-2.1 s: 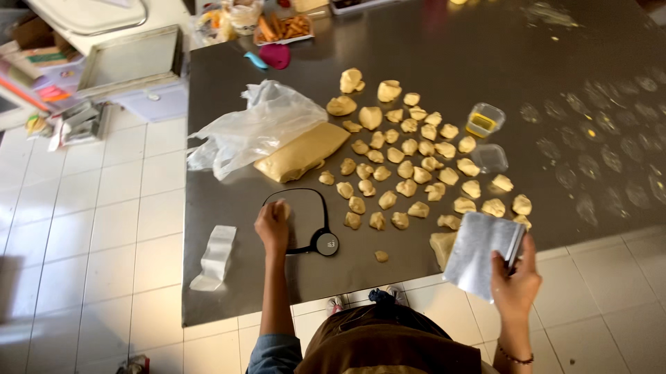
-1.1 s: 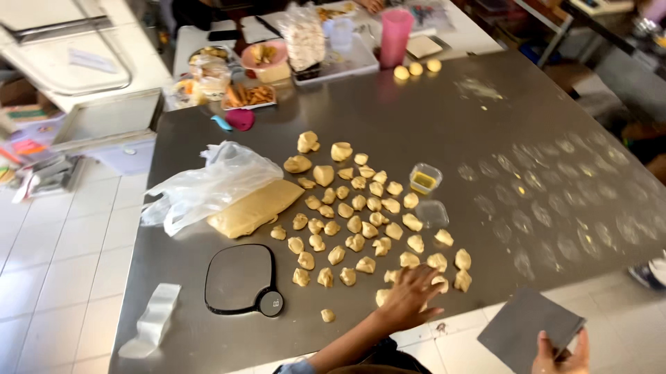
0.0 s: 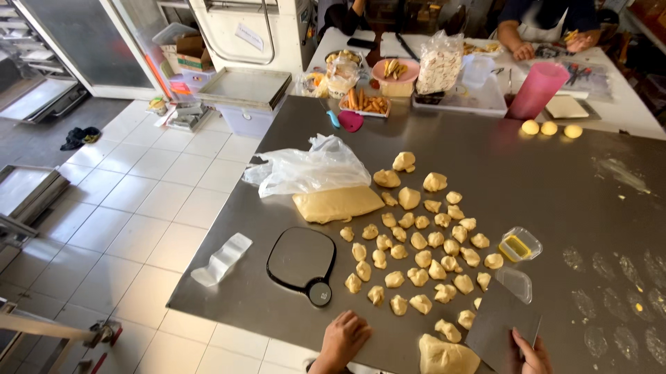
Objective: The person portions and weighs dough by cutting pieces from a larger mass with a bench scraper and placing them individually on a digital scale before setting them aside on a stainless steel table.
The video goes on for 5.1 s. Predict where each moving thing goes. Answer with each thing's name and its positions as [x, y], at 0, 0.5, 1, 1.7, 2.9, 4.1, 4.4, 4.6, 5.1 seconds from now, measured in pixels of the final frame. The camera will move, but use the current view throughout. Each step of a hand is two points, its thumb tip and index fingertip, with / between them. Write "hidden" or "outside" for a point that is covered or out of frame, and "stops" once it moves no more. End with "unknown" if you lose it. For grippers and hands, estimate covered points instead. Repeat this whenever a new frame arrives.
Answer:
metal bench scraper: [505, 327] [526, 347] [529, 355] [506, 350] [498, 344] [565, 352] [551, 354] [543, 345] [532, 341]
large dough chunk: [447, 356] [447, 356] [459, 341] [448, 342] [446, 342] [452, 349] stops
left hand: [372, 334]/[366, 327] [422, 343]/[417, 340] [439, 351]/[436, 338] [411, 347]/[404, 324] [432, 356]/[423, 339] [424, 294]/[422, 289] [427, 373]/[429, 345] [426, 370]/[431, 344] [424, 358]/[426, 346]
right hand: [518, 320]/[516, 310] [545, 348]/[546, 340] [546, 360]/[546, 353] [522, 353]/[521, 344] [516, 347]/[516, 337] [582, 359]/[595, 358] [568, 361]/[582, 358] [561, 353]/[572, 350] [550, 347]/[559, 343]

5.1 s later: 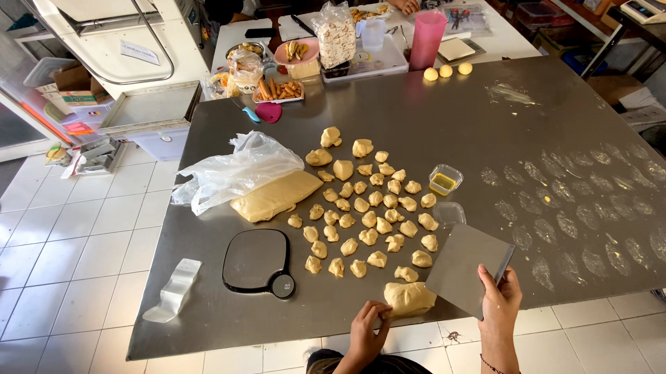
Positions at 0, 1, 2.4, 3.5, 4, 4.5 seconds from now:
metal bench scraper: [469, 269] [456, 277] [394, 302] [485, 303] [482, 289] [413, 288]
large dough chunk: [409, 298] [408, 308] [427, 285] [424, 296] [371, 311] [354, 303]
small dough piece: hidden hidden [303, 278] [267, 258] stops
left hand: [390, 319]/[389, 308] [401, 331]/[390, 311] [306, 280]/[297, 269] [429, 311]/[408, 285] [384, 322]/[363, 293] [336, 308]/[340, 298]
right hand: [483, 269]/[489, 262] [469, 275]/[474, 270] [400, 298]/[408, 262] [493, 298]/[516, 276] [470, 257]/[492, 238] [422, 282]/[441, 261]

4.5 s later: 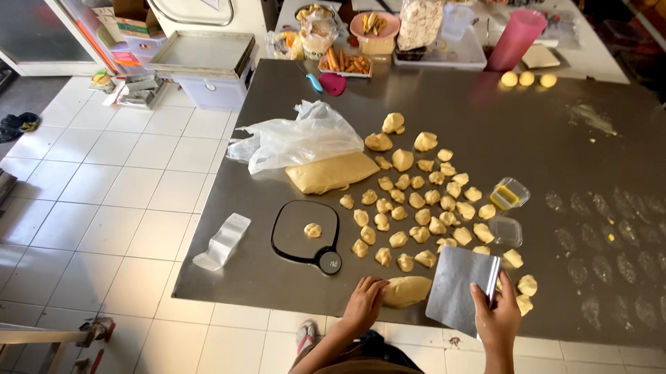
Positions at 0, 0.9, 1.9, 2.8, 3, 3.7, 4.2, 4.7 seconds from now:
metal bench scraper: [462, 290] [427, 278] [378, 283] [447, 287] [442, 284] [521, 331] [560, 368] [408, 281]
large dough chunk: [406, 291] [390, 278] [401, 278] [401, 278] [401, 278] [401, 278] [401, 278] [393, 275]
small dough piece: [312, 231] [312, 231] [312, 231] [312, 231] [312, 231] [340, 223] [481, 283] [472, 286]
left hand: [383, 291]/[387, 282] [381, 286]/[387, 275] [371, 285]/[373, 273] [295, 227]/[289, 219] [303, 231]/[298, 222] [341, 226]/[339, 219] [472, 320]/[474, 278] [392, 295]/[389, 265]
right hand: [474, 287]/[498, 270] [437, 276]/[454, 264] [386, 299]/[396, 265] [459, 287]/[491, 269] [456, 282]/[490, 266] [535, 335]/[582, 333] [577, 373]/outside [415, 289]/[428, 259]

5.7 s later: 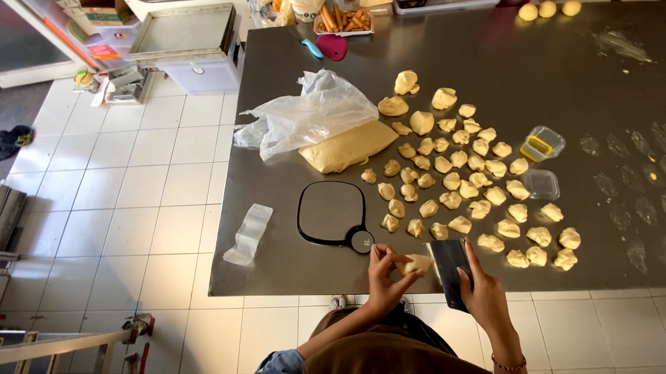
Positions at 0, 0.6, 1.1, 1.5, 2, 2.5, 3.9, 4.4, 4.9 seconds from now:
metal bench scraper: [452, 271] [429, 283] [409, 268] [417, 268] [469, 270] [442, 282] [404, 266] [401, 269] [433, 273]
large dough chunk: [416, 264] [447, 242] stops
small dough piece: hidden hidden [400, 269] [378, 248] [335, 212] stops
short dough strip: hidden [405, 265] [421, 263] [421, 263] [421, 263] [414, 266] [422, 252] [414, 262] [414, 262]
left hand: [421, 272]/[411, 261] [404, 275]/[403, 254] [400, 277]/[399, 259] [382, 258]/[376, 244] [372, 238]/[353, 217] [410, 270]/[410, 259] [393, 271]/[394, 256] [396, 272]/[395, 259] [338, 214]/[333, 209]
right hand: [459, 273]/[468, 240] [435, 284]/[450, 251] [421, 289]/[421, 250] [425, 262]/[446, 234] [480, 264]/[514, 240] [451, 278]/[476, 251] [410, 283]/[420, 248] [411, 292]/[413, 250] [442, 268]/[466, 239]

